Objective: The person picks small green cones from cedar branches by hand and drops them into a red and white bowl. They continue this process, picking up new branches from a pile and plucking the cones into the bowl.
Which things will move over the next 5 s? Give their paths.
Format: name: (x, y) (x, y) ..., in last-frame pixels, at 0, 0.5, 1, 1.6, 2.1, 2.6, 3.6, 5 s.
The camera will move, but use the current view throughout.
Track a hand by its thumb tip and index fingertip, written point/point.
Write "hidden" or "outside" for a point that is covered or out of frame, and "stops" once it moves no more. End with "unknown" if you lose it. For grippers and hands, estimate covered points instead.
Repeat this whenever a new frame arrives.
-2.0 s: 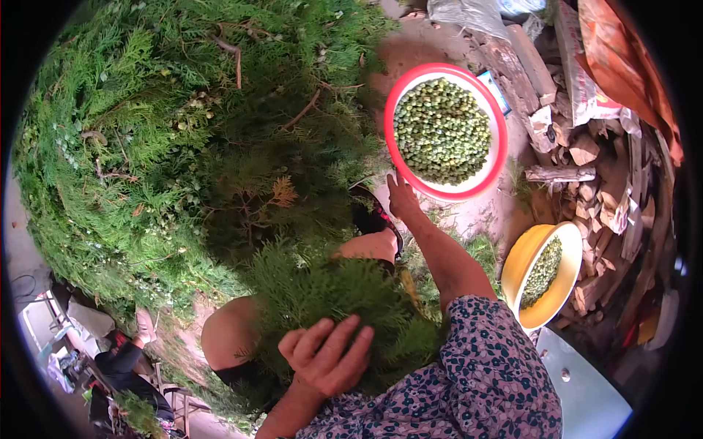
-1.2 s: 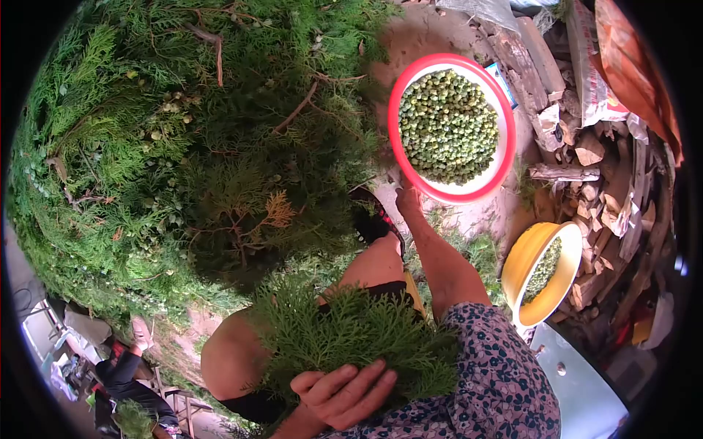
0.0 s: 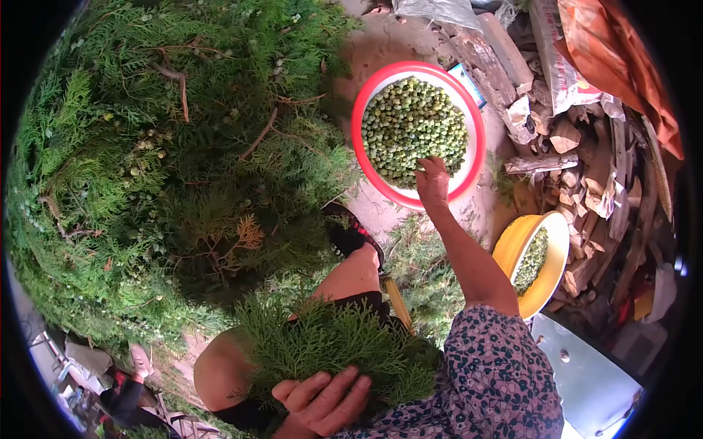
large leafy cedar branch: (332, 346) (334, 350) (343, 347) (346, 346) (344, 349) (351, 368) (354, 372) (360, 370)
right hand: (418, 171)/(419, 162) (400, 171)/(401, 169) (411, 221)/(406, 215) (443, 154)/(447, 142) (452, 163)/(449, 159) (458, 160)/(454, 162) (454, 195)/(453, 189) (458, 177)/(454, 168)

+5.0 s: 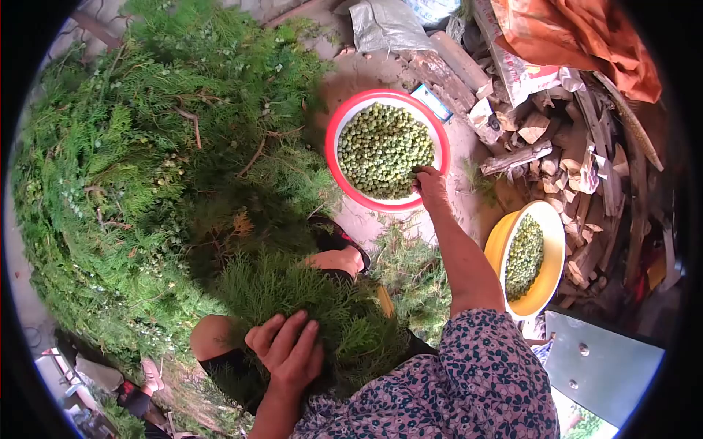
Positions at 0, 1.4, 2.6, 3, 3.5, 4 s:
large leafy cedar branch: (308, 305) (299, 322) (294, 352) (271, 394) (277, 361) (269, 367)
left hand: (315, 340)/(313, 325) (307, 345)/(302, 333) (303, 365)/(254, 356) (242, 404)/(201, 385) (298, 404)/(276, 398) (251, 400)/(242, 398)
right hand: (417, 176)/(412, 169) (422, 151)/(415, 144) (418, 242)/(419, 222) (317, 345)/(310, 300) (333, 321)/(327, 313) (296, 334)/(282, 283)

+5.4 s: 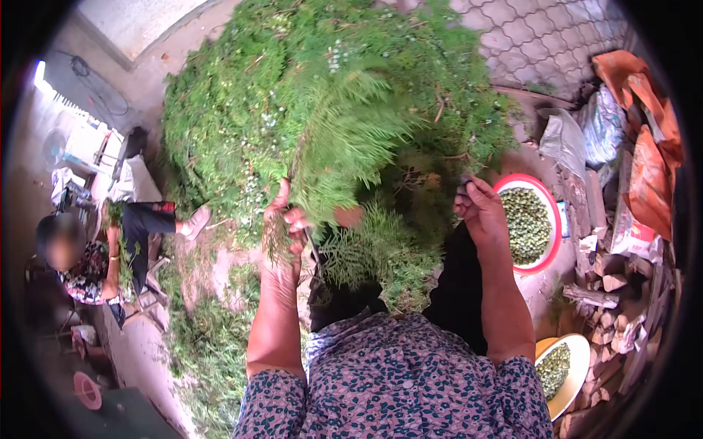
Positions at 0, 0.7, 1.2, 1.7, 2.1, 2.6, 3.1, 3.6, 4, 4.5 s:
large leafy cedar branch: (335, 165) (285, 243) hidden hidden hidden hidden hidden hidden hidden hidden
cedar branch with brown tuft: (411, 178) (411, 178) (411, 178) (411, 178) (407, 183) (412, 168) (427, 150) (431, 143) (394, 168) (388, 179)
left hand: (273, 186)/(289, 184) (273, 264)/(277, 264) (226, 364)/(226, 364) (241, 255)/(238, 246) (342, 198)/(345, 192) (345, 199)/(350, 194) (354, 205)/(358, 200) (355, 195)/(358, 189) (374, 217)/(373, 193) (346, 188)/(343, 180)
right hand: (471, 185)/(465, 178) (445, 187)/(439, 181) (436, 184)/(430, 179) (450, 187)/(444, 183) (408, 197)/(406, 195) (405, 177)/(405, 177) (430, 168)/(434, 161) (436, 160)/(436, 158) (408, 188)/(406, 187) (397, 209)/(396, 207)

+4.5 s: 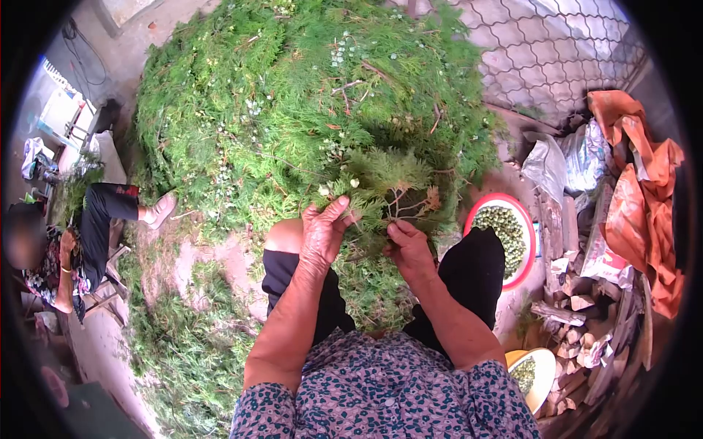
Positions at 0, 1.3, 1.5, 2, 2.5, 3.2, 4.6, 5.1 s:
cedar branch with brown tuft: (384, 192) (380, 229) (379, 230) (377, 233) (378, 233) (384, 236) (388, 239) (377, 248)
left hand: (343, 199)/(340, 189) (380, 224)/(379, 220) (379, 224)/(376, 224) (387, 229)/(382, 233) (386, 229)/(381, 227) (383, 230)/(384, 225) (385, 230)/(387, 229) (353, 205)/(353, 209)
right hand: (392, 225)/(391, 223) (391, 224)/(388, 214) (390, 223)/(388, 215) (388, 221)/(387, 215) (408, 212)/(402, 209) (395, 223)/(389, 224) (403, 218)/(397, 219) (526, 215)/(529, 212)

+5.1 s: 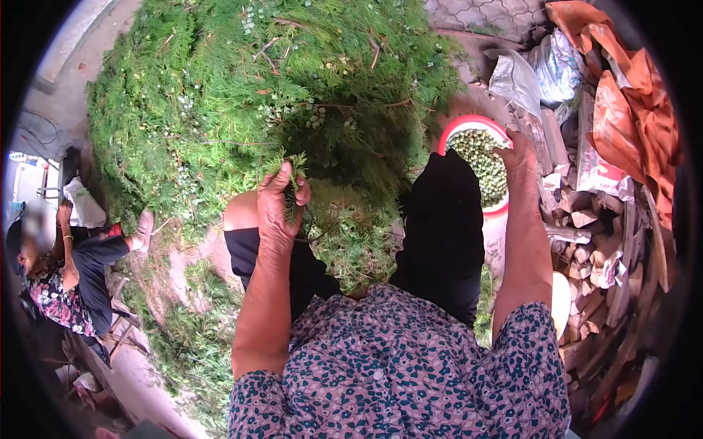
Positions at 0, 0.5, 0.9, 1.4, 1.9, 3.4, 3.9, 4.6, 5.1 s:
cedar branch with brown tuft: (324, 203) (341, 202) (340, 157) (326, 162) (309, 178) (331, 194) (331, 192) (336, 199) (324, 182)
left hand: (285, 165)/(289, 169) (257, 163)/(283, 170) (284, 179)/(287, 176) (301, 168)/(296, 157) (291, 167)/(286, 164) (345, 194)/(346, 187) (339, 191)/(340, 183) (347, 200)/(340, 170) (285, 171)/(289, 162)
right hand: (501, 132)/(504, 128) (333, 213)/(328, 228) (350, 181)/(345, 176) (338, 199)/(333, 190) (341, 243)/(346, 241) (338, 178)/(336, 177) (354, 166)/(348, 164) (342, 182)/(341, 185) (500, 125)/(501, 119)

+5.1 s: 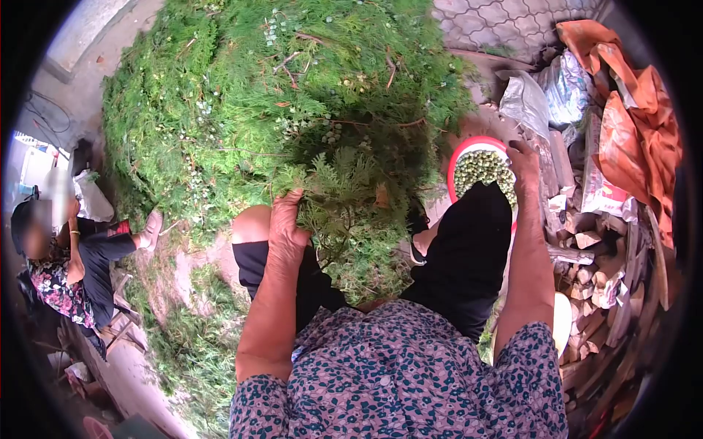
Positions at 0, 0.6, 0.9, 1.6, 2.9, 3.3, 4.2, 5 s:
cedar branch with brown tuft: (338, 198) (162, 233) hidden hidden hidden hidden hidden hidden
cedar sprig with pale cones: hidden hidden hidden (321, 145) (312, 134) (310, 125) (320, 158) (313, 234)
left hand: (302, 184)/(306, 176) (132, 251)/(138, 251) (149, 374)/(149, 374) (359, 164)/(353, 145) (306, 142)/(300, 144) (294, 133)/(294, 135) (312, 192)/(313, 177) (328, 241)/(319, 227)
right hand: (508, 149)/(510, 142) (460, 144)/(457, 136) (450, 153)/(446, 145) (447, 153)/(445, 146) (452, 147)/(446, 141) (449, 145)/(442, 139) (355, 244)/(352, 219) (353, 241)/(347, 234)

